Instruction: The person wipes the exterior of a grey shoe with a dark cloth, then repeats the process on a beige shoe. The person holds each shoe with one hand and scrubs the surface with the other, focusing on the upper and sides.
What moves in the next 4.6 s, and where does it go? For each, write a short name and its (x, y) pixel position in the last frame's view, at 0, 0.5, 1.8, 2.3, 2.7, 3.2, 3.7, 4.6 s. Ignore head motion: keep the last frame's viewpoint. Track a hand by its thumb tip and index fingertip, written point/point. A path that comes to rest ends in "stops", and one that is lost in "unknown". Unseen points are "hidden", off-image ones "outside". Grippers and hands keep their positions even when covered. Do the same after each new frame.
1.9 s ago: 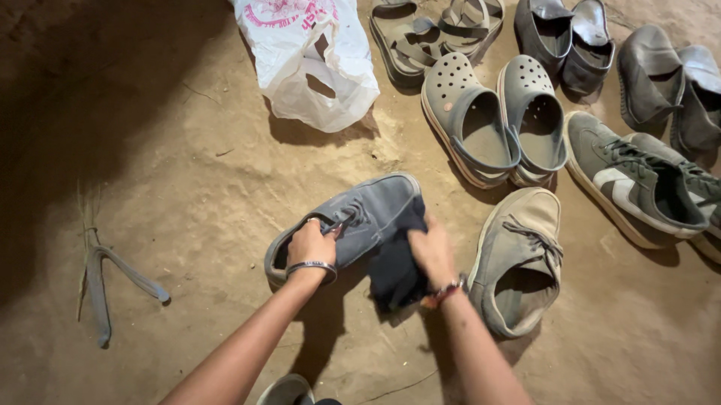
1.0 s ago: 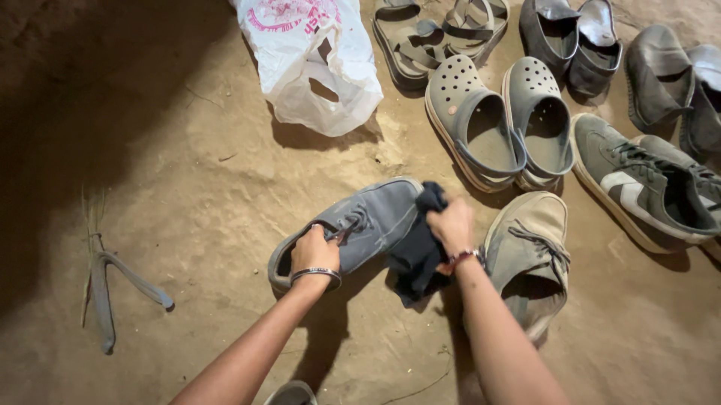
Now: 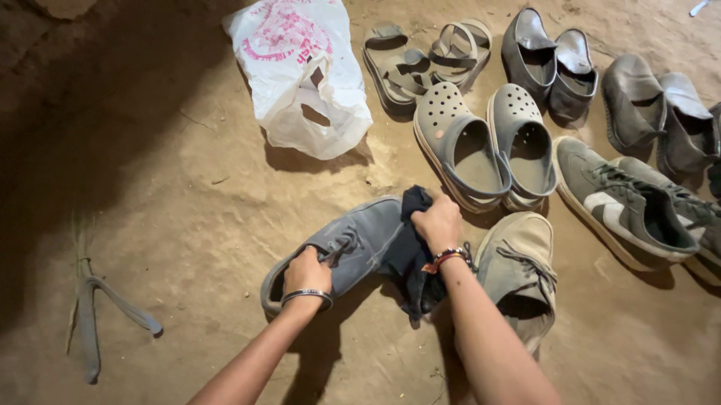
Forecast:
grey lace-up shoe: (341, 250) (344, 242) (340, 252) (333, 249) (334, 248) (327, 239) (337, 240) (345, 250)
dark cloth: (412, 253) (423, 254) (447, 247) (439, 248) (428, 238) (362, 270) (370, 267) (438, 232)
left hand: (326, 258)/(316, 256) (344, 247)/(324, 253) (333, 238)/(348, 226) (326, 219)/(307, 220) (296, 190)/(280, 175) (318, 242)/(325, 232) (325, 252)/(332, 242) (344, 254)/(341, 232)
right hand: (422, 212)/(428, 190) (430, 232)/(432, 202) (468, 234)/(479, 201) (465, 236)/(469, 202) (454, 244)/(466, 201) (332, 328)/(325, 279) (315, 260)/(323, 243) (473, 214)/(456, 183)

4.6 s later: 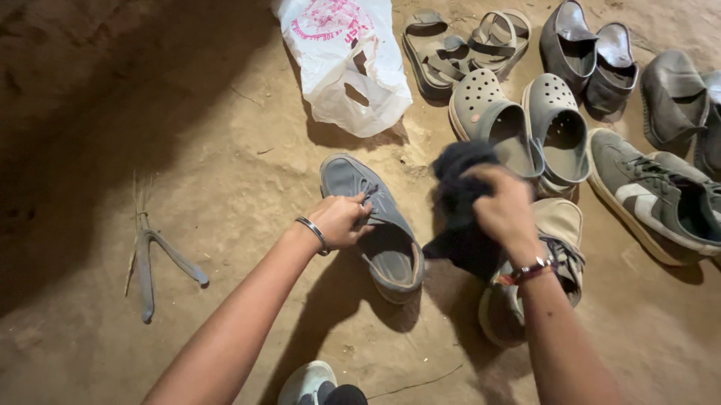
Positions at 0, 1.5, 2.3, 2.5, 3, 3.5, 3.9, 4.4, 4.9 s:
grey lace-up shoe: (372, 225) (378, 229) (378, 230) (378, 230) (378, 227) (373, 229) (357, 200) (366, 214) (376, 226)
dark cloth: (464, 209) (478, 184) (411, 151) (472, 126) (430, 160) (465, 205) (383, 220) (396, 229) (435, 231)
left hand: (369, 230)/(367, 210) (373, 237)/(375, 212) (397, 155)/(405, 137) (387, 166)/(383, 133) (354, 239)/(350, 210) (364, 239)/(345, 212) (353, 237)/(351, 212) (356, 239)/(353, 218) (362, 238)/(349, 208)
right hand: (500, 192)/(485, 162) (502, 161)/(479, 129) (414, 192)/(437, 128) (460, 147)/(476, 107) (438, 179)/(429, 159) (472, 193)/(481, 178) (384, 272)/(369, 238) (407, 253)/(405, 244) (426, 240)/(427, 222)

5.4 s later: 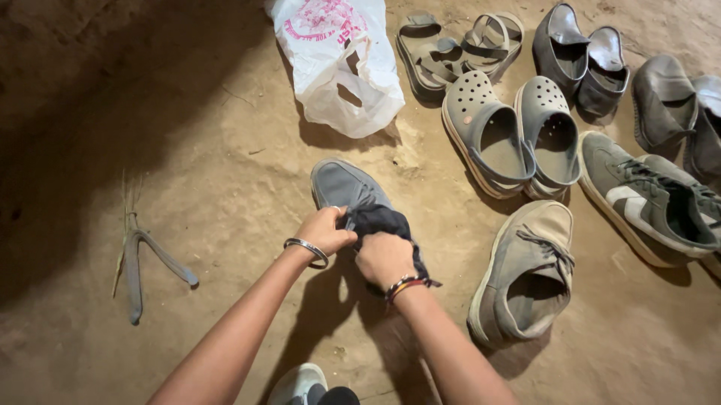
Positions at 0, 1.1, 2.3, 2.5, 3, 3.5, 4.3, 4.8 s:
grey lace-up shoe: (356, 206) (340, 198) (359, 226) (345, 210) (345, 208) (336, 207) (370, 229) (362, 227)
dark cloth: (385, 231) (374, 213) (413, 236) (384, 222) (386, 220) (379, 218) (432, 214) (413, 236)
left hand: (352, 237)/(352, 221) (348, 236)/(344, 227) (364, 254)/(358, 257) (364, 258)/(359, 257) (363, 259)/(357, 256) (361, 256)/(353, 249) (365, 234)/(363, 201) (348, 277)/(362, 252)
right hand: (366, 252)/(369, 253) (382, 251)/(368, 231) (400, 232)/(412, 210) (389, 261)/(381, 231) (386, 270)/(381, 246) (388, 267)/(374, 236) (445, 227)/(438, 213) (440, 256)/(437, 232)

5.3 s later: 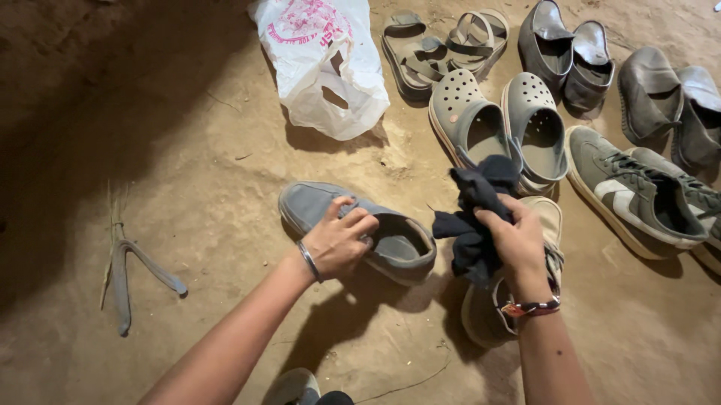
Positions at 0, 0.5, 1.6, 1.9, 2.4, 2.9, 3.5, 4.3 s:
grey lace-up shoe: (358, 231) (355, 260) (348, 273) (353, 271) (355, 262) (352, 274) (342, 260) (346, 248)
dark cloth: (478, 217) (480, 222) (414, 232) (426, 237) (482, 214) (414, 219) (496, 217) (413, 253)
left hand: (359, 254)/(363, 248) (414, 272)/(402, 253) (357, 232)/(352, 233) (357, 223)/(353, 231) (360, 216)/(352, 225) (360, 226)/(357, 224) (338, 219)/(337, 220) (378, 227)/(378, 234)
right hand: (480, 213)/(478, 200) (481, 217)/(477, 202) (374, 229)/(382, 227) (382, 233)/(389, 230) (489, 192)/(493, 184) (383, 236)/(388, 230) (512, 190)/(504, 186) (397, 233)/(407, 232)

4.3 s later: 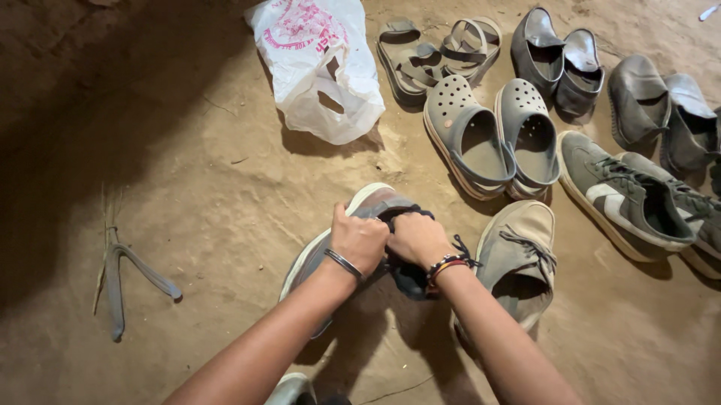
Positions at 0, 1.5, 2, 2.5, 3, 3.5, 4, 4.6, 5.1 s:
grey lace-up shoe: (344, 253) (352, 271) (353, 274) (339, 255) (339, 245) (341, 225) (360, 232) (376, 217) (370, 232)
dark cloth: (410, 259) (413, 253) (397, 230) (417, 243) (507, 223) (520, 214) (432, 205) (378, 253) (486, 204)
left hand: (375, 233)/(375, 240) (364, 234)/(364, 235) (356, 231)/(356, 236) (370, 223)/(371, 225) (406, 229)/(391, 220) (391, 213)/(375, 217) (397, 195)/(384, 197) (377, 177)/(383, 185) (388, 191)/(390, 192)
right hand: (394, 239)/(403, 238) (414, 221)/(434, 227) (398, 225)/(388, 199) (408, 222)/(442, 219) (539, 192)/(528, 201) (538, 185)/(538, 183) (431, 167)/(445, 165) (374, 276)/(380, 247) (489, 160)/(495, 160)

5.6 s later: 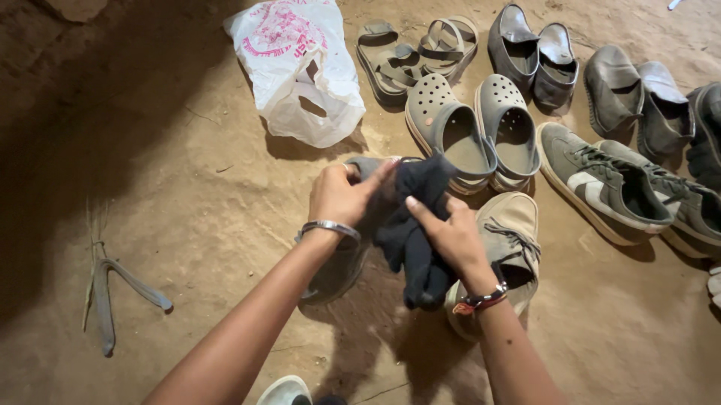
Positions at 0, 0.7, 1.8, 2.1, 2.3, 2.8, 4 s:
grey lace-up shoe: (354, 231) (358, 199) (338, 217) (340, 215) (342, 223) (348, 235) (337, 236)
dark cloth: (417, 228) (394, 258) (428, 212) (410, 230) (390, 257) (433, 214) (413, 250)
left hand: (389, 166)/(363, 193) (385, 199)/(343, 217) (357, 229)/(328, 244) (346, 212)/(330, 220) (344, 227)/(330, 230) (349, 232)/(342, 233) (336, 227)/(321, 228)
right hand: (413, 204)/(414, 198) (383, 231)/(393, 221) (436, 180)/(484, 162) (414, 212)/(427, 178) (387, 251)/(371, 215) (426, 211)/(429, 166) (416, 232)/(392, 219)

